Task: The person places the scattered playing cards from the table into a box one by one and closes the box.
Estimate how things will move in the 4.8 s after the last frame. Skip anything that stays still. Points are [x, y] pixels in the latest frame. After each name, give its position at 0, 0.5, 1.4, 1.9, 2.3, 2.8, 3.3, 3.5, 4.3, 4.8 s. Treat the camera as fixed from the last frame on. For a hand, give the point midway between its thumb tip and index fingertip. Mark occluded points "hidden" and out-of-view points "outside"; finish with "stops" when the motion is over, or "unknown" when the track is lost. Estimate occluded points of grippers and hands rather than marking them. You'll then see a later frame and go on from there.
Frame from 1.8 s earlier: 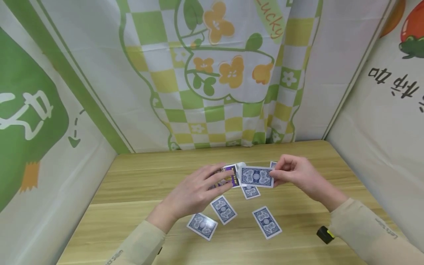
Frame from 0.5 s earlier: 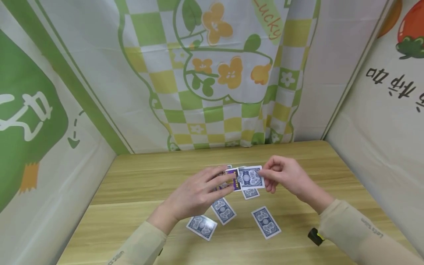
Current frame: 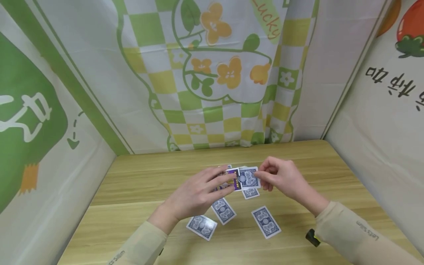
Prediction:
right hand: [250, 175] [249, 177] [245, 177] [242, 179] [243, 183] [242, 182] [242, 179] [248, 179] [252, 219] [253, 220]

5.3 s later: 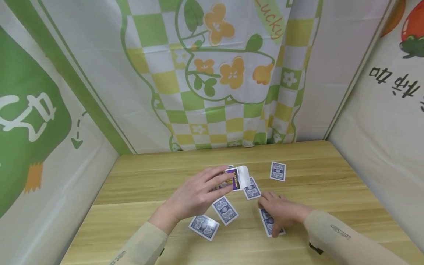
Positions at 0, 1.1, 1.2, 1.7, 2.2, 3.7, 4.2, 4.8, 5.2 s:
blue-backed playing card: [270, 221] [275, 212] [275, 211] [275, 192] [271, 180] [252, 176] [249, 177] [243, 178] [244, 178]
right hand: [258, 221] [261, 201] [262, 198] [271, 180] [273, 169] [258, 169] [254, 169] [249, 170] [245, 174]

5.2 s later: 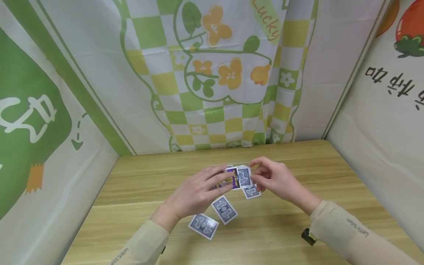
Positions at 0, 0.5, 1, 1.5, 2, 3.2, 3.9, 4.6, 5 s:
right hand: [243, 173] [241, 172] [242, 172] [243, 172] [244, 173] [241, 180] [248, 176] [248, 180] [248, 182]

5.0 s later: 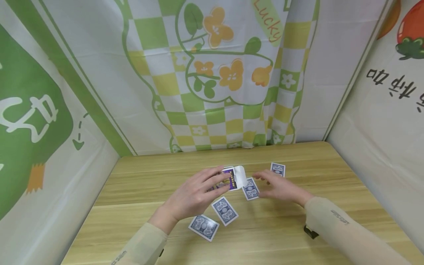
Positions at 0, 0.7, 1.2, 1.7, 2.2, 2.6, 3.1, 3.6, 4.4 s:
blue-backed playing card: [250, 189] [250, 189] [250, 189] [251, 190] [254, 192] [257, 193] [261, 198] [263, 193] [261, 176]
right hand: [249, 183] [245, 186] [242, 186] [242, 186] [245, 187] [247, 187] [252, 185] [259, 181] [266, 168]

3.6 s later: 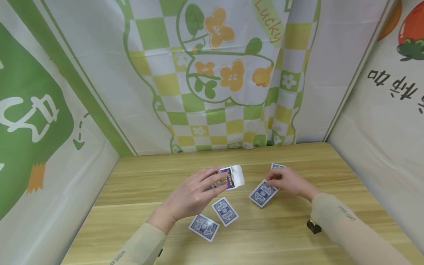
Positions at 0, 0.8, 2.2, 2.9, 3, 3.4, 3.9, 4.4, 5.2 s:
blue-backed playing card: [264, 194] [262, 176] [252, 176] [248, 179] [248, 179] [244, 179] [241, 179] [239, 178] [238, 178]
right hand: [259, 182] [266, 169] [260, 174] [256, 175] [255, 175] [251, 174] [247, 175] [244, 177] [238, 180]

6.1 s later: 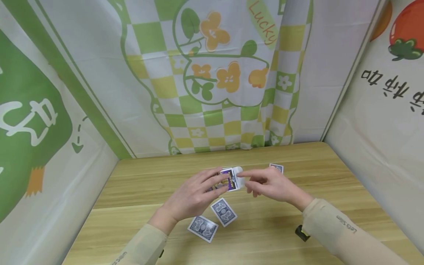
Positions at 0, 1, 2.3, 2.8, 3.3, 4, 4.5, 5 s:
blue-backed playing card: [277, 169] hidden [274, 178] [274, 184] [275, 184] [279, 192] [282, 195] [283, 197]
right hand: [236, 178] [253, 172] [267, 186] [267, 192] [264, 182] [270, 187] [272, 192] [272, 193]

